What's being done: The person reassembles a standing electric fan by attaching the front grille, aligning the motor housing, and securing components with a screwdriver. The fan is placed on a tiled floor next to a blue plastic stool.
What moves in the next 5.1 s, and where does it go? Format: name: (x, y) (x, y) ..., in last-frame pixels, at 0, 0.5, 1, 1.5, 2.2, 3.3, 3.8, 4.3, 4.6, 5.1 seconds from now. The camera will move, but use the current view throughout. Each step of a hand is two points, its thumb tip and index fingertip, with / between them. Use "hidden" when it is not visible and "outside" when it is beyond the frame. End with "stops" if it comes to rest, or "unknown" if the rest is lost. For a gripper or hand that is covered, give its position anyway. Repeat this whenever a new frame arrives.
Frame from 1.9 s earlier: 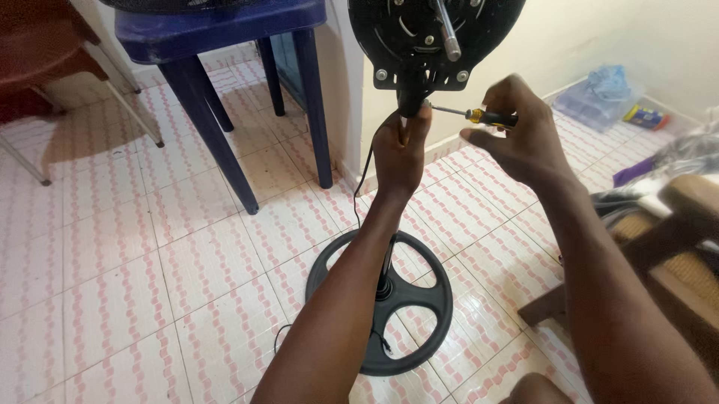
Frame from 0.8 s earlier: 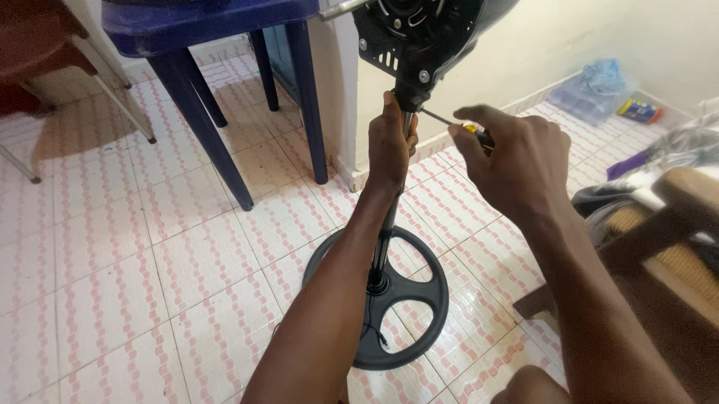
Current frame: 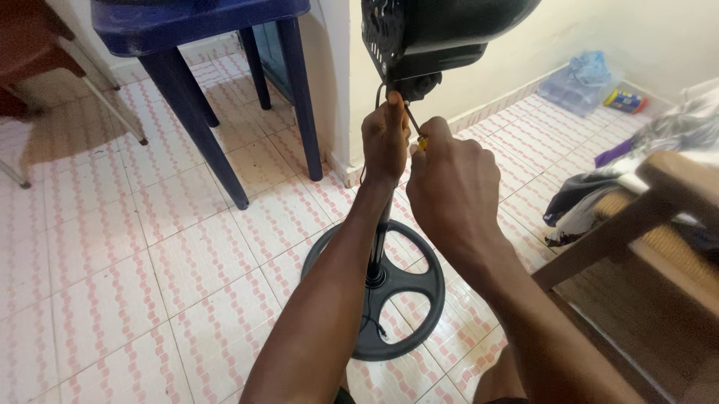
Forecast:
yellow and black screwdriver: (422, 141) (430, 150) (428, 157) (441, 178) (452, 305) (43, 88) outside outside outside outside
black fan motor head on its stand: (438, 28) (440, 33) (436, 36) (437, 31) outside stops
left hand: (392, 98)/(397, 131) (396, 99)/(397, 134) (398, 102)/(403, 137) (382, 106)/(409, 123) (438, 245)/(438, 260) outside outside outside outside outside
right hand: (417, 154)/(428, 141) (428, 130)/(429, 136) (433, 136)/(422, 136) (453, 166)/(435, 167) (440, 266)/(431, 291) outside/(10, 71) outside outside outside outside

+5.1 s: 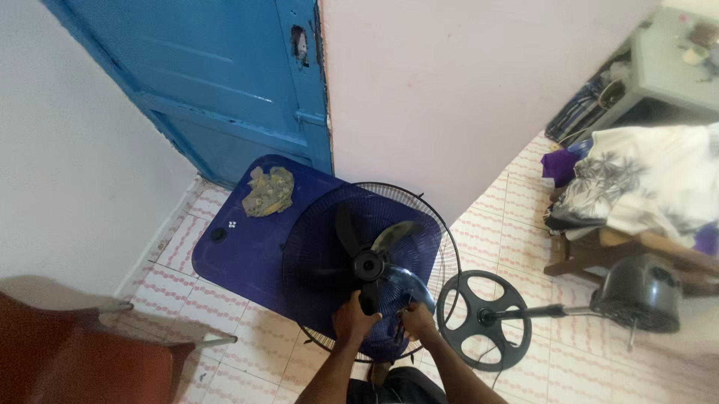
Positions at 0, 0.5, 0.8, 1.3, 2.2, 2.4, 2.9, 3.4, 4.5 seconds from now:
yellow and black screwdriver: (403, 322) (388, 305) hidden hidden (374, 313) stops
black five-blade fan propeller: (368, 265) (369, 257) (381, 255) (434, 301) outside outside outside outside (367, 283)
left hand: (382, 317)/(357, 290) (380, 300)/(361, 286) (388, 299)/(367, 276) (403, 334)/(399, 314) outside outside outside outside (363, 290)/(364, 290)
right hand: (401, 311)/(401, 317) (399, 298)/(404, 298) (412, 272)/(417, 277) (469, 314)/(458, 305) outside outside outside outside (422, 306)/(426, 306)

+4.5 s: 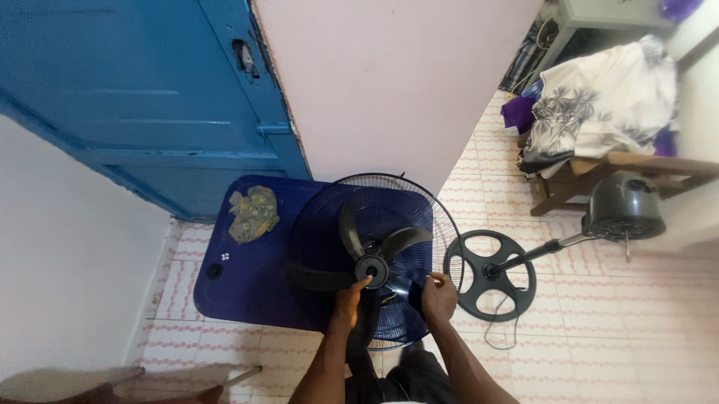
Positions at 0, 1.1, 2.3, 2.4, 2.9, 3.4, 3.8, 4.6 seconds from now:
black five-blade fan propeller: (371, 270) (371, 257) (343, 270) (337, 275) (316, 271) (399, 220) (381, 249) (385, 258)
round wire fan grille with open center ring: (376, 260) (377, 259) (347, 266) (338, 271) (287, 294) (232, 358) (232, 343) (341, 270)
left hand: (369, 278)/(370, 278) (304, 293)/(290, 287) (262, 317)/(282, 319) (255, 329)/(275, 329) (240, 395)/(262, 380) outside outside (273, 347)/(295, 349)
right hand: (430, 277)/(434, 276) (455, 278)/(461, 273) (367, 268)/(375, 258) (360, 278)/(364, 268) (346, 277)/(346, 270) (417, 251)/(417, 247) (401, 272)/(405, 265) (377, 295)/(366, 270)

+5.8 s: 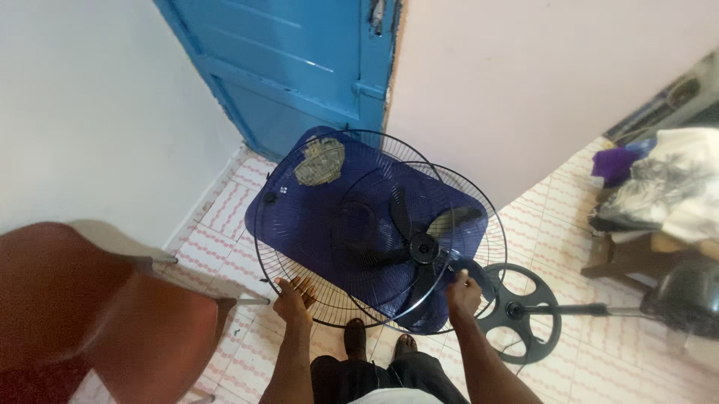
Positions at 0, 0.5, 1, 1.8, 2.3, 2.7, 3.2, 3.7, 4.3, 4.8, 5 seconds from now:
round wire fan grille with open center ring: (355, 224) (422, 232) (511, 294) outside outside outside outside outside outside outside outside
left hand: (278, 277)/(299, 279) (329, 245)/(347, 255) (411, 254)/(420, 270) (562, 369)/(555, 376) (573, 363)/(566, 371) (560, 353)/(554, 358) (579, 382)/(558, 372) outside/(696, 403) (715, 379)/(700, 369) outside/(711, 366) outside/(708, 363)
right hand: (463, 269)/(457, 277) (521, 309)/(495, 304) (559, 403)/(539, 396) outside outside outside outside outside outside outside outside

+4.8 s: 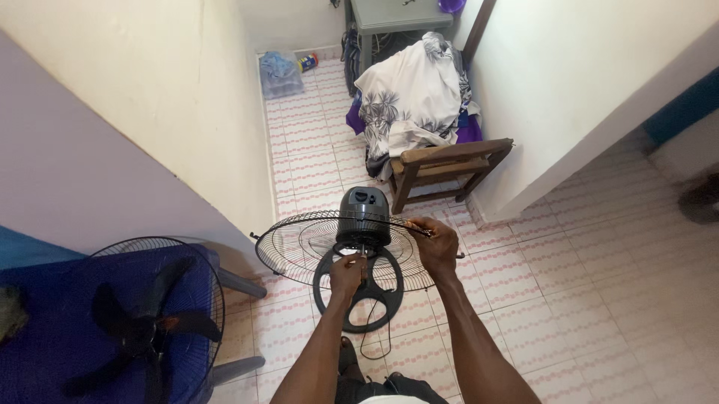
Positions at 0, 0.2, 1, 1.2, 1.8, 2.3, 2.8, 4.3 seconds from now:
round wire fan grille with open center ring: (355, 247) (356, 248) (359, 250) (362, 250) (364, 254) (370, 254) stops
left hand: (364, 258)/(363, 256) (363, 256)/(362, 254) (364, 254)/(364, 255) (363, 253)/(365, 257) (357, 259)/(360, 258) (359, 306)/(360, 308) (334, 359)/(332, 357) (285, 329)/(273, 315)
right hand: (407, 225)/(410, 219) (406, 226)/(412, 219) (412, 232)/(428, 221) (413, 235)/(429, 224) (448, 255)/(490, 243) (402, 340)/(403, 338) (350, 372)/(354, 366) (328, 336)/(335, 324)

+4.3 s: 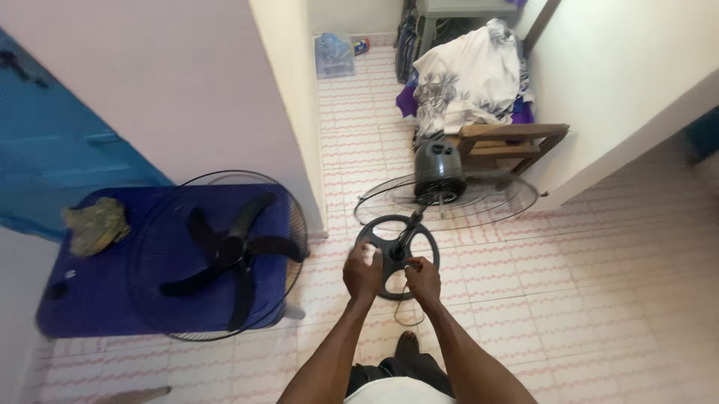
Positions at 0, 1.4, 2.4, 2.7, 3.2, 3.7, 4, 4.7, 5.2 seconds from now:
round wire fan grille with open center ring: (447, 200) (447, 200) (441, 206) (447, 206) (455, 192) (460, 194) (477, 179) (449, 185) (446, 187)
left hand: (380, 249)/(367, 238) (371, 227)/(368, 221) (364, 246)/(368, 244) (371, 243)/(369, 253) (391, 246)/(384, 257) (398, 258)/(375, 260) (386, 230)/(380, 233) (443, 197)/(440, 197) (435, 196)/(439, 200)
right hand: (407, 268)/(410, 261) (457, 233)/(461, 230) (502, 163)/(518, 153) (491, 155)/(503, 152) (471, 142)/(480, 138) (465, 148)/(464, 146) (450, 148)/(445, 149) (445, 135)/(444, 140) (475, 189)/(487, 167)

